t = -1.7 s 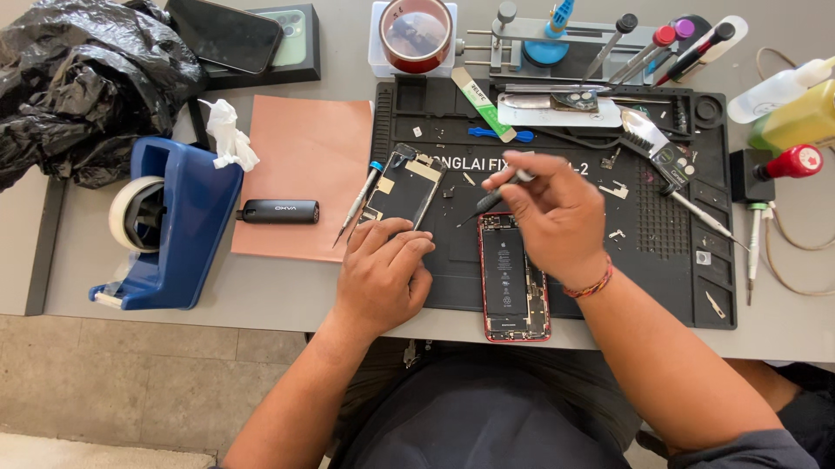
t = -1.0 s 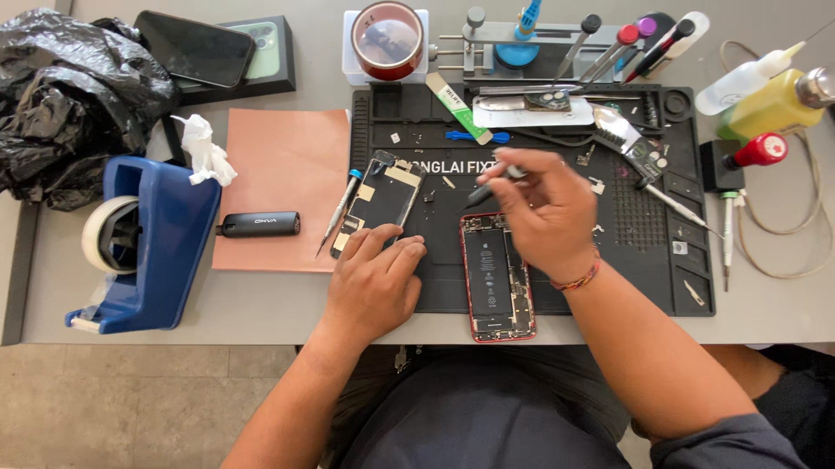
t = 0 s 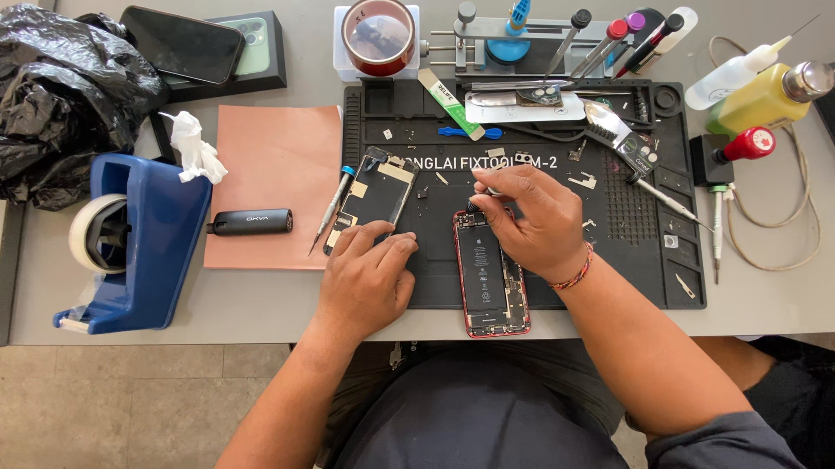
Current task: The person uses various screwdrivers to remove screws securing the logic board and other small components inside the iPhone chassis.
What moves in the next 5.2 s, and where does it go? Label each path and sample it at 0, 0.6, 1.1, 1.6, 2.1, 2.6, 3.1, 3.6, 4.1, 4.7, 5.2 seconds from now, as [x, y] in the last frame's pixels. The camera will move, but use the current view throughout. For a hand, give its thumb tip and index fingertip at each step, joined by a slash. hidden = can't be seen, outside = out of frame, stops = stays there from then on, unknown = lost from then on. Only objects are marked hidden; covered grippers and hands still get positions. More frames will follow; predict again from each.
left hand: [400, 263]/[415, 247] [383, 267]/[406, 248] [379, 272]/[381, 240] unknown
right hand: [475, 193]/[474, 171] [471, 206]/[459, 189] [464, 204]/[455, 184] [461, 206]/[453, 188] [467, 205]/[455, 191] [460, 207]/[466, 188] [480, 214]/[468, 193] [470, 213]/[462, 195] [487, 207]/[479, 194] [460, 217]/[460, 204] [457, 211]/[448, 189]

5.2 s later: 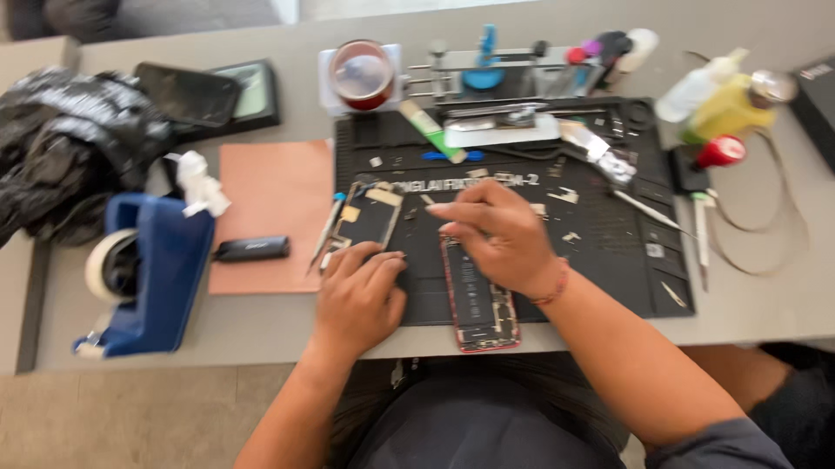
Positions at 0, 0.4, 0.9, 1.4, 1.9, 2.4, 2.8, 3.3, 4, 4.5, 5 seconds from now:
black precision screwdriver with silver cap: hidden [456, 222] [473, 204] [440, 222] [443, 223] [442, 222] [445, 221] [447, 221] [441, 225] [445, 223] [448, 223]
right hand: [444, 227]/[434, 207] [455, 223]/[448, 196] [485, 192]/[487, 159] [451, 213]/[452, 189] [450, 215]/[448, 195] [448, 214]/[447, 195] [451, 212]/[452, 192] [453, 210]/[454, 192] [452, 214]/[455, 194] [456, 213]/[461, 195] [459, 212]/[464, 192]

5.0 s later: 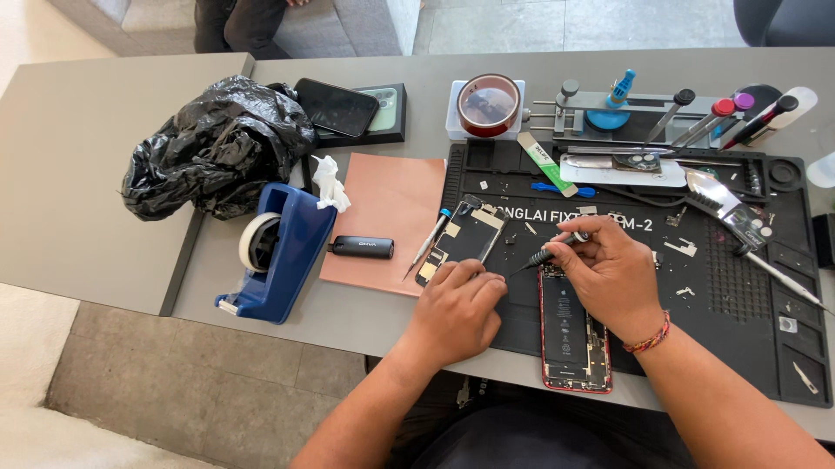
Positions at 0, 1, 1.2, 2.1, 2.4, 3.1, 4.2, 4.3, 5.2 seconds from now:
black precision screwdriver with silver cap: [547, 253] [549, 248] [551, 249] [558, 251] [562, 249] [719, 329] [581, 249] [579, 250] hidden
left hand: [492, 303]/[502, 290] [477, 293]/[500, 274] [476, 294]/[499, 269] [477, 303]/[505, 262] [475, 305]/[501, 278] [547, 352]/[554, 332] [558, 342]/[554, 312] [558, 343]/[553, 313] [561, 349]/[557, 317]
right hand: [559, 243]/[567, 225] [560, 241]/[569, 223] [562, 240]/[570, 223] [571, 240]/[575, 224] [576, 239]/[583, 221] [692, 322]/[683, 288] [565, 261]/[583, 224] [565, 262]/[581, 225] [555, 267]/[541, 249]

